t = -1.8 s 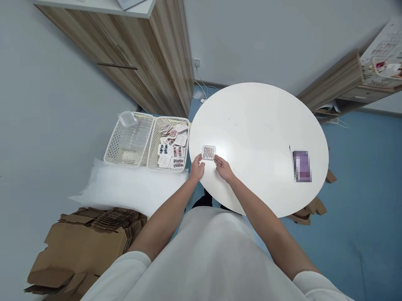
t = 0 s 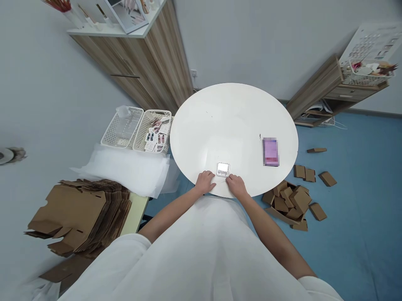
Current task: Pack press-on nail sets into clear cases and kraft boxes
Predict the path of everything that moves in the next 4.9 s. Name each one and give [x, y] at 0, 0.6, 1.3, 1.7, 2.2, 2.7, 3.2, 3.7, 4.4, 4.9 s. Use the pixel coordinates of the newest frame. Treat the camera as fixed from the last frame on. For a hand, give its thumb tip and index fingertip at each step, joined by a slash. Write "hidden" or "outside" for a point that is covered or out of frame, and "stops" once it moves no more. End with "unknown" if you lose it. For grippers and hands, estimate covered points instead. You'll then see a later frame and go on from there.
left hand: [215, 184]/[216, 177] [219, 179]/[222, 181] [220, 178]/[223, 169] [220, 180]/[223, 171] [222, 181]/[224, 172] [221, 174]/[222, 171] [214, 176]/[216, 173] [216, 182]/[218, 168] [218, 182]/[221, 171] [218, 175]/[226, 166]
right hand: [229, 181]/[227, 184] [229, 183]/[227, 184] [230, 179]/[226, 175] [229, 180]/[224, 177] [225, 182]/[225, 177] [233, 174]/[231, 169] [229, 172]/[227, 169] [225, 170]/[225, 167] [230, 172]/[232, 168] [236, 171]/[236, 172]

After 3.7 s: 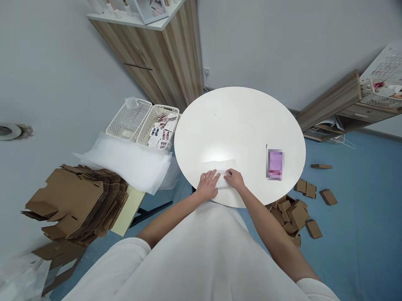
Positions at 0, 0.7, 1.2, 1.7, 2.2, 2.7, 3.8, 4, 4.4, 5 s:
white foam wrapping sheet: [220, 174] [221, 174] [227, 170] [225, 167] [224, 166] [221, 166] [227, 166] stops
left hand: [215, 188]/[219, 174] [217, 188]/[222, 177] [218, 180]/[227, 173] [222, 184]/[227, 172] [221, 185]/[226, 178] unknown
right hand: [226, 176]/[226, 174] [230, 179]/[233, 175] [237, 179]/[237, 180] [227, 176]/[229, 174] [229, 179]/[232, 171] [224, 178]/[226, 168] [227, 173]/[228, 169] [227, 174]/[229, 168] [224, 184]/[222, 170] [229, 166]/[228, 173]

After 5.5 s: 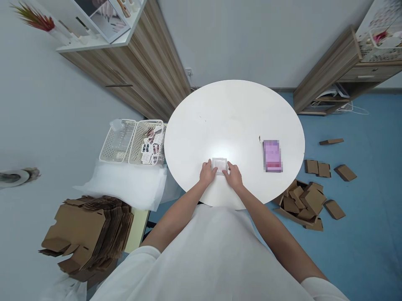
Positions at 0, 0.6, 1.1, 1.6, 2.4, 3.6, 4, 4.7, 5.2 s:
clear case of press-on nails: [219, 166] [220, 165] [193, 155] [174, 146] stops
white foam wrapping sheet: [219, 166] [220, 165] [193, 155] [174, 146] stops
left hand: [216, 168]/[212, 162] [216, 169]/[211, 166] [189, 161]/[187, 157] [170, 156]/[170, 149] [168, 174]/[171, 169] [94, 252]/[90, 249] [77, 262]/[69, 256] [86, 244]/[95, 241] [90, 242]/[98, 240]
right hand: [225, 171]/[228, 162] [225, 167]/[228, 167] [197, 160]/[202, 156] [179, 154]/[183, 148] [190, 171]/[192, 163] [98, 216]/[92, 211] [93, 210]/[96, 208] [76, 217]/[81, 212] [99, 236]/[103, 232]

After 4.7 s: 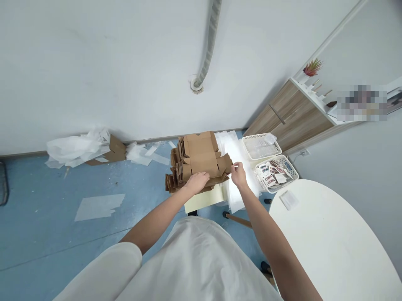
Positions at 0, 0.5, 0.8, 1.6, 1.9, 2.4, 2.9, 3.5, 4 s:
kraft cardboard mailer box: [205, 158] [203, 160] [204, 159] [215, 165] [240, 178] [322, 248] [329, 285] [323, 275] [322, 274]
left hand: [208, 179]/[207, 181] [207, 180]/[205, 182] [207, 174]/[206, 176] [223, 193]/[222, 192] [233, 191]/[224, 170] [291, 238]/[289, 229] [300, 254]/[301, 248] [303, 250]/[307, 241] [288, 263]/[294, 264]
right hand: [233, 167]/[233, 166] [221, 189]/[219, 188] [214, 187]/[214, 183] [240, 176]/[238, 172] [270, 190]/[265, 192] [359, 293]/[346, 283] outside outside outside/[343, 297]

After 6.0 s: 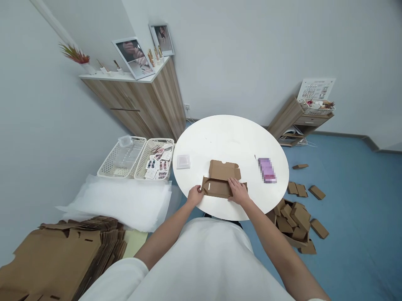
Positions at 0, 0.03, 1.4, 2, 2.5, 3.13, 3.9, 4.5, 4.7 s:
kraft cardboard mailer box: [221, 181] [221, 180] [220, 181] [220, 180] [221, 181] [222, 181] [225, 180] [231, 174] [231, 174]
left hand: [203, 191]/[203, 189] [203, 191]/[203, 189] [205, 188]/[205, 186] [214, 202]/[210, 178] [215, 202]/[210, 178] [218, 204]/[212, 180] [215, 195]/[214, 187] [217, 197]/[213, 185] [209, 192]/[205, 184]
right hand: [229, 199]/[227, 180] [229, 199]/[227, 180] [225, 205]/[222, 181] [226, 198]/[231, 179] [238, 193]/[238, 187] [234, 193]/[234, 192] [237, 194]/[239, 189] [243, 193]/[248, 188] [244, 193]/[247, 188]

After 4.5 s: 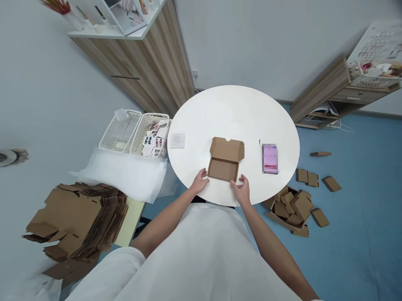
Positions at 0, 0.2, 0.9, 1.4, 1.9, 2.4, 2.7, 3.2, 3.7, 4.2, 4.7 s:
clear case of press-on nails: [178, 140] [178, 140] [178, 140] [175, 140] [189, 155] [222, 169] [223, 171] [219, 168] [219, 168] [219, 168] hidden
white foam wrapping sheet: [178, 140] [178, 140] [178, 140] [175, 140] [189, 155] [222, 169] [223, 171] [219, 168] [219, 168] [219, 168] hidden
left hand: [207, 181]/[205, 168] [199, 176]/[197, 167] [178, 147]/[171, 142] [176, 145]/[176, 144] [190, 159]/[190, 158] [217, 171]/[218, 169] [219, 175]/[219, 173] [207, 150]/[207, 152] [205, 142]/[213, 147] [199, 146]/[213, 153] [213, 159]/[213, 161]
right hand: [234, 182]/[242, 176] [234, 183]/[240, 177] [182, 147]/[188, 144] [183, 143]/[185, 144] [200, 161]/[204, 160] [230, 176]/[229, 174] [229, 178]/[228, 173] [245, 159]/[246, 158] [246, 146]/[238, 146] [253, 153]/[241, 153] [244, 162]/[240, 163]

